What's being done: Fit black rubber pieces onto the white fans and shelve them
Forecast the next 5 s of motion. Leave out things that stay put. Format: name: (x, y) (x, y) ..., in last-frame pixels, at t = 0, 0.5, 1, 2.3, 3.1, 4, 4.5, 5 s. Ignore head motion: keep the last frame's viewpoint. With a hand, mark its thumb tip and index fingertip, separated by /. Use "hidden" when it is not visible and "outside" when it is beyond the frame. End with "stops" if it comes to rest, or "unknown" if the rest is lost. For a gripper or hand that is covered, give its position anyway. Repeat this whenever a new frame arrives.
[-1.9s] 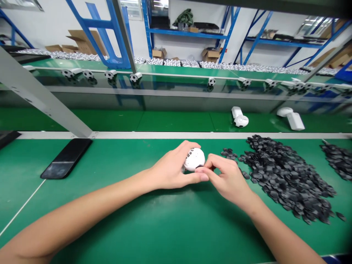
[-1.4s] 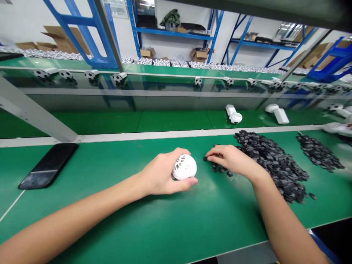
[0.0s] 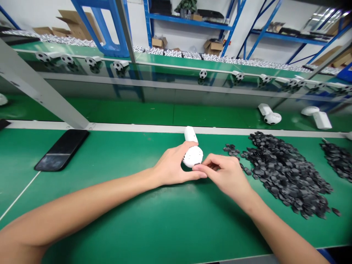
white handheld fan: (192, 150) (193, 150) (189, 146) (192, 141) (183, 133) (202, 145) (190, 138) (164, 108)
small black rubber piece: hidden hidden (221, 156) (195, 162) hidden hidden hidden hidden
left hand: (205, 177)/(198, 146) (197, 165)/(195, 147) (194, 158)/(190, 141) (201, 171)/(199, 154) (195, 161)/(190, 139) (204, 170)/(200, 152) (197, 156)/(195, 150) (172, 124)/(170, 117)
right hand: (195, 166)/(204, 173) (219, 152)/(213, 159) (223, 156)/(224, 159) (194, 162)/(200, 168) (223, 144)/(221, 147) (193, 161)/(199, 164) (211, 147)/(206, 154) (225, 145)/(226, 147)

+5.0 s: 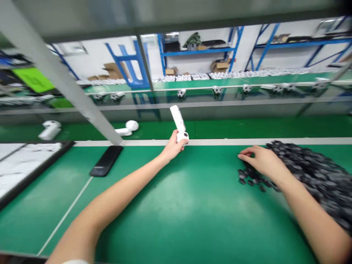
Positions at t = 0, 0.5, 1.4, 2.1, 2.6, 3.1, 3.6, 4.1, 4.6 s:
white handheld fan: (179, 125) (273, 119) stops
white handheld fan: (128, 128) (130, 129) (231, 188) (212, 168) (209, 162) (204, 158) (203, 164) stops
small black rubber piece: hidden hidden hidden hidden (240, 154) (219, 160) (215, 163) hidden hidden
left hand: (186, 137)/(184, 132) (159, 124)/(154, 122) (225, 163)/(226, 198) (223, 168)/(216, 157) (219, 160)/(214, 153) (212, 150)/(211, 150) (225, 166)/(214, 151) (218, 157)/(213, 152) (219, 160)/(214, 152)
right hand: (239, 155)/(241, 156) (235, 151)/(237, 156) (243, 159)/(219, 164) (244, 152)/(242, 154) (241, 150)/(239, 156) (220, 162)/(222, 164) (218, 164)/(219, 167) (233, 151)/(229, 153) (232, 153)/(229, 156)

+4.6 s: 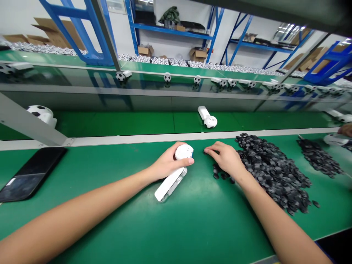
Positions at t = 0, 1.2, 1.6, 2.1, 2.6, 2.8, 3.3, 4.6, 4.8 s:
white handheld fan: (175, 173) (187, 156) (189, 159) (190, 161) (186, 159) (183, 157) (184, 159) (182, 157) (180, 153)
small black rubber piece: (206, 152) (200, 161) (197, 167) hidden hidden hidden hidden hidden hidden
left hand: (195, 160)/(190, 150) (194, 168)/(192, 142) (204, 184)/(194, 147) (202, 173)/(198, 154) (193, 171)/(195, 145) (190, 170)/(196, 151) (188, 179)/(196, 166) (189, 176)/(192, 156) (190, 171)/(187, 148)
right hand: (207, 149)/(205, 152) (201, 166)/(202, 166) (193, 169)/(201, 177) (213, 155)/(208, 161) (220, 152)/(218, 149) (220, 151)/(218, 149) (220, 150)/(218, 149) (212, 148)/(209, 150) (204, 155)/(201, 154)

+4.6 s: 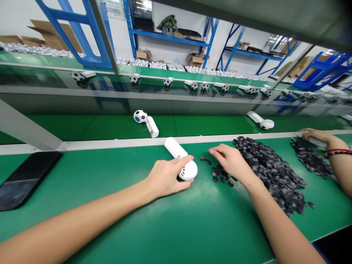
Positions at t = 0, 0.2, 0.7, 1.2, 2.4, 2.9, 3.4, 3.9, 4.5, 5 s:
white handheld fan: (182, 160) (180, 157) (179, 154) (179, 156) (174, 149) (174, 145) (180, 148) (184, 152) (180, 148) (174, 141)
small black rubber piece: (202, 159) (202, 158) (191, 164) (190, 169) hidden hidden hidden hidden hidden hidden
small black rubber piece: hidden hidden hidden hidden (205, 158) (194, 162) (190, 169) hidden hidden hidden
left hand: (189, 180)/(192, 159) (191, 174)/(187, 151) (190, 172)/(187, 148) (199, 181)/(189, 152) (185, 159)/(181, 144) (184, 169)/(187, 152) (195, 183)/(195, 158) (197, 181)/(196, 166) (189, 167)/(186, 141) (187, 164)/(183, 146)
right hand: (212, 151)/(208, 153) (203, 158)/(201, 157) (194, 167)/(195, 168) (186, 172)/(194, 168) (205, 158)/(204, 158) (197, 165)/(191, 164) (188, 171)/(193, 175) (191, 170)/(196, 178) (210, 159)/(207, 161) (210, 160)/(208, 160)

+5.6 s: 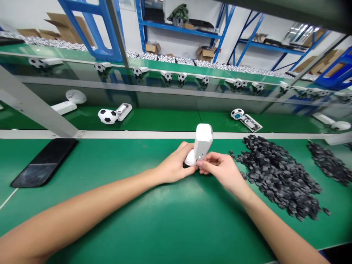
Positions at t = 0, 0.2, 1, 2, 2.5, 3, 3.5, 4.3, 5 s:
white handheld fan: (200, 146) (201, 150) (190, 140) (218, 110) stops
small black rubber piece: hidden hidden hidden hidden hidden (207, 150) (199, 149) (197, 144) (197, 144)
left hand: (196, 167)/(201, 154) (195, 170)/(201, 157) (196, 159)/(192, 151) (225, 184)/(227, 174) (224, 177)/(217, 173) (206, 155)/(209, 148) (205, 150)/(206, 151) (220, 179)/(224, 172) (226, 177)/(221, 170)
right hand: (196, 163)/(199, 165) (196, 165)/(200, 168) (224, 149)/(214, 148) (225, 167)/(223, 167) (226, 163)/(225, 167) (211, 152)/(208, 151) (224, 165)/(220, 159) (226, 163)/(224, 164) (227, 164)/(224, 167)

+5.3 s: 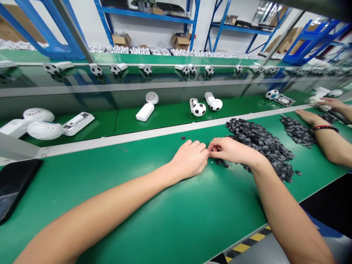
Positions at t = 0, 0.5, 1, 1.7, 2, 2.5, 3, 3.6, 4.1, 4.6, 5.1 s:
white handheld fan: (61, 128) (61, 128) (61, 128) (61, 128) (61, 128) (61, 128) (138, 114) (202, 120) (209, 120) (188, 161) (168, 172)
small black rubber piece: hidden hidden hidden (215, 143) (204, 134) (202, 136) (202, 136) (202, 136) hidden hidden hidden
left hand: (209, 158)/(203, 158) (222, 174)/(226, 164) (221, 165)/(216, 163) (208, 144)/(206, 147) (195, 134)/(196, 138) (191, 126)/(191, 126) (141, 120)/(133, 108) (181, 131)/(185, 108) (190, 115)/(181, 88) (179, 150)/(177, 136) (181, 154)/(178, 139)
right hand: (210, 154)/(211, 156) (221, 147)/(222, 150) (225, 159)/(226, 155) (229, 155)/(230, 156) (220, 144)/(217, 145) (218, 145)/(216, 143) (207, 147)/(205, 149) (210, 145)/(207, 121) (215, 141)/(201, 145) (192, 149)/(188, 146) (192, 154)/(188, 150)

